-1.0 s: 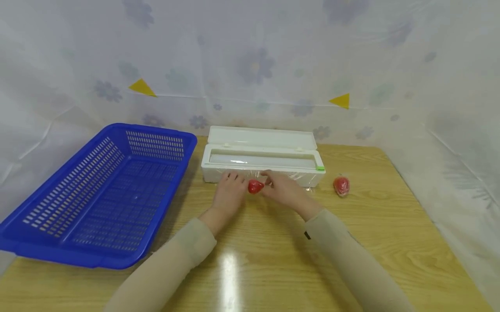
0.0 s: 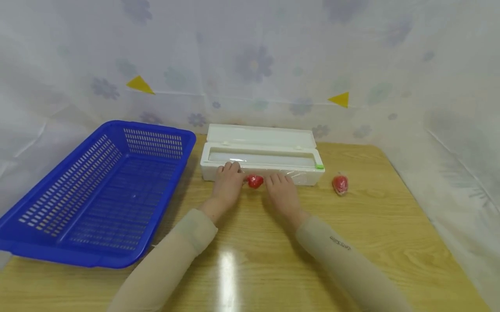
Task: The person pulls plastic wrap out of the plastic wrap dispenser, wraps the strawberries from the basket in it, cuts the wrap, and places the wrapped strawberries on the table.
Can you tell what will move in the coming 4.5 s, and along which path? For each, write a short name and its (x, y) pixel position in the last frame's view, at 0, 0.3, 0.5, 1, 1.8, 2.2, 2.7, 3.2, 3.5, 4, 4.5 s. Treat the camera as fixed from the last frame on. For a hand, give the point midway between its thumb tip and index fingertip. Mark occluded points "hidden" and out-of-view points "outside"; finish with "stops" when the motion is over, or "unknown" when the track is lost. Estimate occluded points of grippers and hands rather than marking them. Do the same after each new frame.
clear plastic wrap sheet: (259, 178) (259, 180) (260, 180) (261, 182) (264, 185) (267, 185) (268, 183) (277, 185) (277, 187) (247, 187) (249, 189)
left hand: (249, 180) (249, 183) (248, 184) (251, 187) (249, 191) (250, 190) (256, 179) (292, 166) (305, 168) (317, 169) (320, 169)
right hand: (269, 185) (269, 188) (269, 190) (270, 194) (285, 179) (317, 175) (311, 180) (312, 180) (315, 178) stops

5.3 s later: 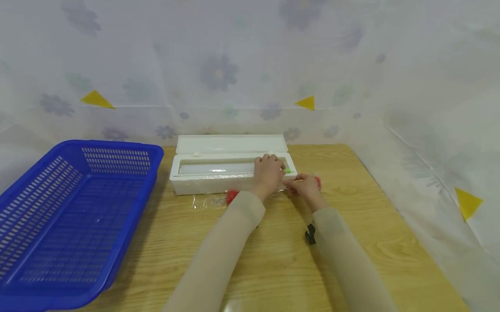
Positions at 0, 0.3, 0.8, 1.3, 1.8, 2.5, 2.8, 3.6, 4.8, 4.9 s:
clear plastic wrap sheet: (224, 198) (221, 195) (221, 194) (244, 194) stops
green slide cutter: (287, 171) (275, 170) (262, 170) (242, 172) (236, 172) (215, 171) (212, 172) (203, 172) (186, 172) (185, 172)
left hand: (287, 170) (277, 169) (263, 170) (243, 171) (237, 172) (217, 171) (218, 171) (208, 171) (192, 171) (191, 171)

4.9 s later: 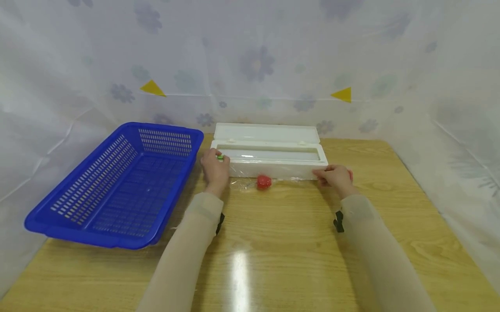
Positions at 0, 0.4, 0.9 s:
left hand: (226, 157) (220, 154) (216, 168)

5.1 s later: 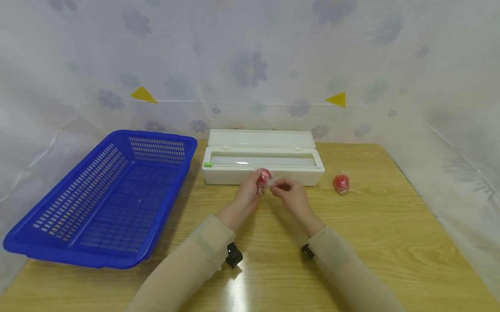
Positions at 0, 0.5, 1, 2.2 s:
right hand: (273, 187) (274, 184) (274, 175) unknown

